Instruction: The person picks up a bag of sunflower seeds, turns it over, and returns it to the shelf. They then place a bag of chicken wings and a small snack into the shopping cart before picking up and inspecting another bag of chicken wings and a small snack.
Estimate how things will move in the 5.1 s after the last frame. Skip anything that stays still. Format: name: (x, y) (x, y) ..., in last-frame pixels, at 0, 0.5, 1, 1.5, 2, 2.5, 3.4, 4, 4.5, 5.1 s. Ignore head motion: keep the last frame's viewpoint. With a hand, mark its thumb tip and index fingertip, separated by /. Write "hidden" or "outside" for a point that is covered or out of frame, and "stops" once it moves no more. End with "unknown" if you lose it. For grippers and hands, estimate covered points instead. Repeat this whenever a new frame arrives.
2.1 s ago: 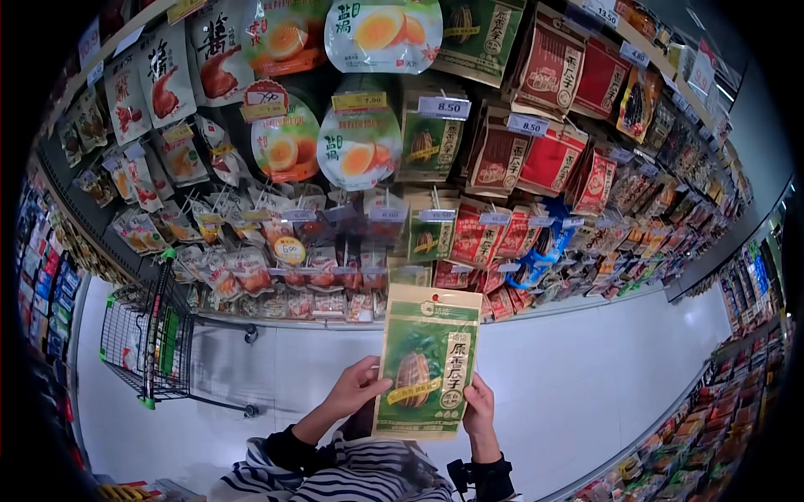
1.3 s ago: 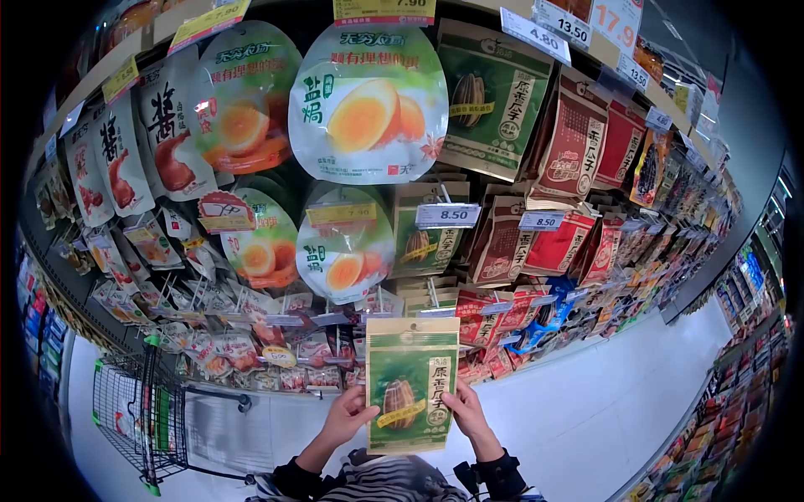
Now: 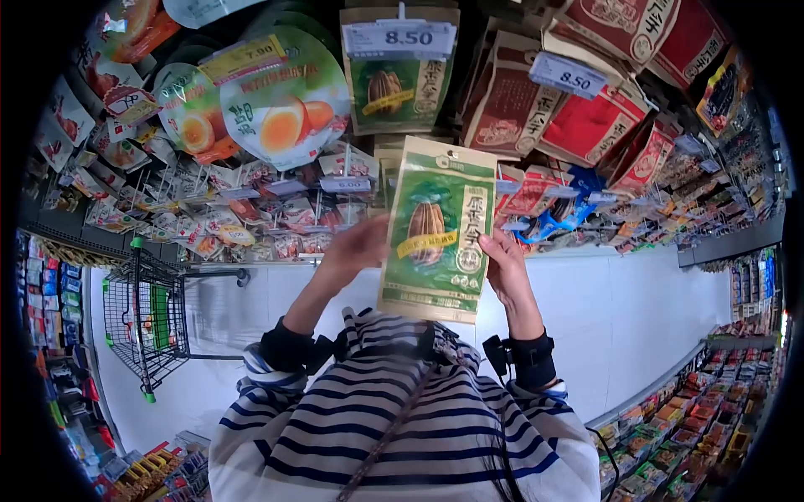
green sunflower seed bag: (438, 232) (423, 214) (418, 156) (415, 133) (415, 119) (414, 109) (398, 94) stops
left hand: (386, 248)/(386, 215) (394, 157)/(385, 126) (393, 83)/(389, 70) (381, 51)/(379, 39) (383, 40)/(385, 24) (392, 22)/(389, 19) (352, 49)/(350, 29) (349, 40)/(346, 31) (329, 202)/(325, 182) (316, 246)/(309, 231)
right hand: (485, 237)/(472, 228) (467, 237)/(461, 208) (455, 170)/(455, 147) (452, 140)/(453, 114) (454, 125)/(456, 103) (453, 112)/(453, 94) (431, 131)/(449, 96) (442, 135)/(455, 100) (442, 207)/(448, 194) (429, 201)/(437, 190)

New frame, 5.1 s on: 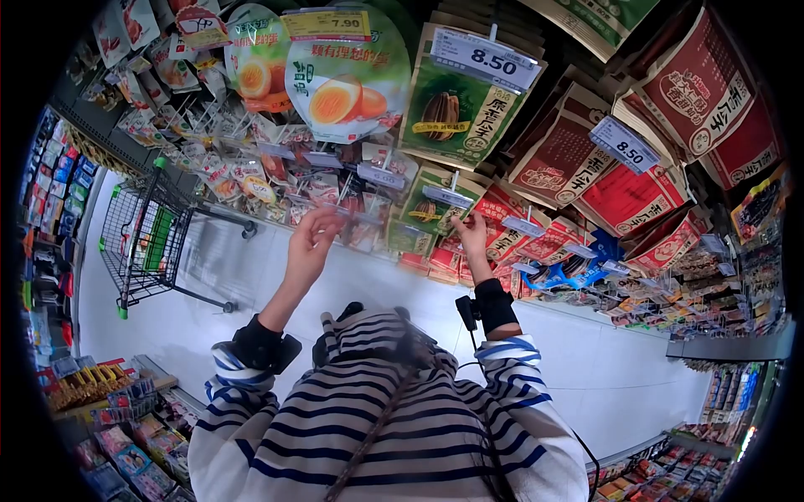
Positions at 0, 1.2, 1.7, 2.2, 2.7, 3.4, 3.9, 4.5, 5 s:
green sunflower seed bag: (438, 206) (446, 285) (474, 242) (440, 227) (435, 217) (483, 283) (520, 300) (541, 318) (538, 318)
left hand: (335, 227)/(334, 210) (368, 240)/(374, 226) (409, 258)/(423, 227) (397, 250)/(402, 215) (389, 254)/(393, 214) (435, 318)/(448, 285) (416, 237)/(416, 226) (424, 204)/(406, 185) (412, 221)/(412, 213)
right hand: (454, 219)/(465, 211) (478, 297)/(486, 285) (530, 244)/(530, 240) (517, 317)/(520, 297) (479, 338)/(466, 314) (503, 322)/(514, 295) (525, 340)/(543, 314) (539, 361)/(553, 343) (537, 359)/(551, 343)

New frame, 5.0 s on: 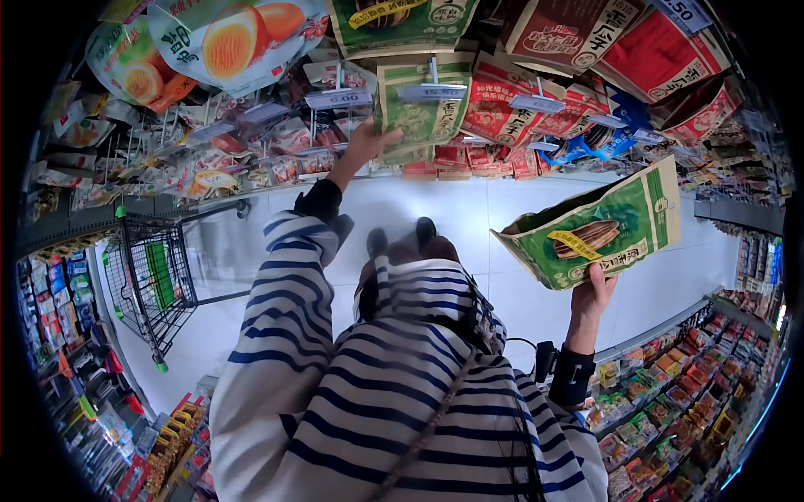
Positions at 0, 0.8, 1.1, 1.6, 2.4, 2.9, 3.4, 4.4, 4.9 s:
green sunflower seed bag: (599, 230) (599, 226) (599, 225) (563, 222) (572, 250) (638, 247) (538, 178) (438, 24) outside
pale green sunflower seed bag: (423, 104) (424, 138) (423, 129) (425, 126) (428, 98) stops
left hand: (399, 133)/(396, 124) (390, 147)/(392, 145) (392, 145)/(391, 144) (393, 143)/(388, 144) (388, 127)/(380, 121) (400, 181)/(400, 167) (408, 97)/(450, 82) outside outside
right hand: (597, 267)/(606, 242) (609, 262)/(608, 235) (608, 262)/(607, 237) (580, 253)/(581, 241) (602, 252)/(567, 233) (596, 247)/(596, 254) (576, 197)/(552, 163) (496, 0)/outside outside

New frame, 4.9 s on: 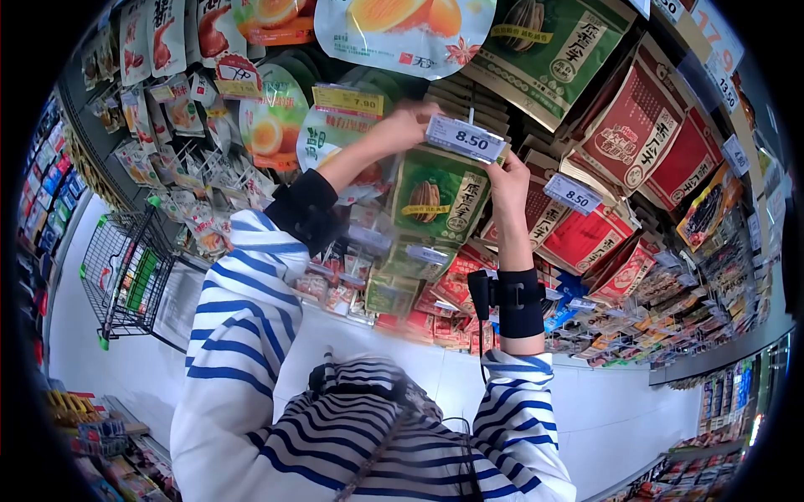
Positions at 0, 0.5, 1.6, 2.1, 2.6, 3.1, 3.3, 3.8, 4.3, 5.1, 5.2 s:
left hand: (445, 137)/(449, 125) (448, 128)/(454, 121) (446, 117)/(449, 111) (407, 187)/(394, 153) (411, 235)/(395, 191) (353, 261)/(331, 221) (350, 268)/(326, 229) (342, 301)/(324, 265) (253, 370)/(214, 353) (150, 476)/(129, 475) (144, 474)/(124, 474)
right hand: (483, 154)/(482, 146) (489, 144)/(488, 137) (485, 149)/(485, 152) (464, 207)/(487, 189) (453, 234)/(481, 209) (490, 289)/(522, 269) (486, 290)/(517, 269) (420, 299)/(437, 267) (315, 330)/(314, 289) (151, 424)/(127, 405) (144, 425)/(122, 407)

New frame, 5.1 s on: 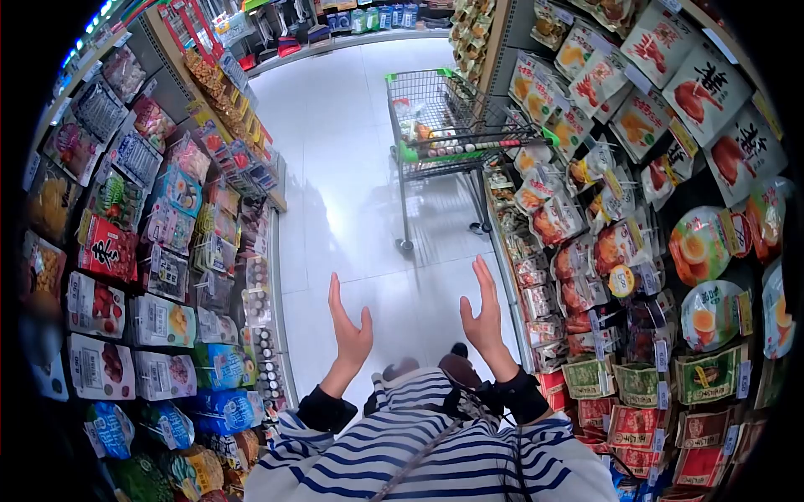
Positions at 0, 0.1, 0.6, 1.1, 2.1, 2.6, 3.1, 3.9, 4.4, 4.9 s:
small white chicken wing pouch: hidden hidden (409, 136) (409, 136) (409, 136) (409, 136) (409, 136) (405, 133) (404, 130) (430, 96)
left hand: (365, 309)/(337, 280) (353, 297)/(325, 268) (343, 182)/(326, 155) (323, 127)/(311, 108) (314, 72)/(317, 61) (369, 56)/(375, 49) (408, 86)/(411, 86) (416, 123)/(417, 126) (416, 120)/(415, 121) (437, 83)/(439, 84)
right hand: (468, 299)/(478, 264) (451, 286)/(456, 251) (411, 168)/(405, 152) (385, 113)/(381, 109) (378, 88)/(378, 86) (414, 83)/(414, 83) (419, 109)/(420, 110) (424, 108)/(424, 110) (425, 107)/(426, 108) (433, 81)/(433, 81)

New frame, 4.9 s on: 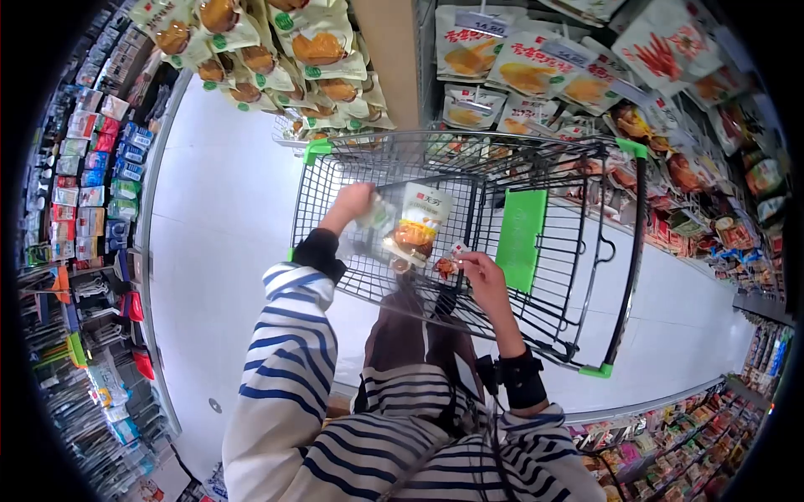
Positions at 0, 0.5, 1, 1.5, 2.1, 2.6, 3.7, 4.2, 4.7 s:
small white chicken wing pouch: (376, 213) (435, 319) (458, 354) (454, 345) (443, 327) (434, 334) (439, 378) (534, 434) (584, 456)
left hand: (373, 200)/(371, 194) (411, 372)/(411, 367) (426, 453)/(439, 455) (424, 398)/(435, 369) (412, 387)/(422, 356) (402, 388)/(410, 361) (418, 405)/(427, 394) (530, 467)/(534, 459) (588, 485)/(591, 479)
right hand: (467, 263)/(461, 259) (519, 386)/(482, 367) (515, 383)/(490, 355) (484, 375)/(477, 358) (468, 385)/(465, 379) (457, 387)/(456, 384) (455, 425)/(455, 421) (540, 473)/(541, 468) (575, 491)/(573, 486)

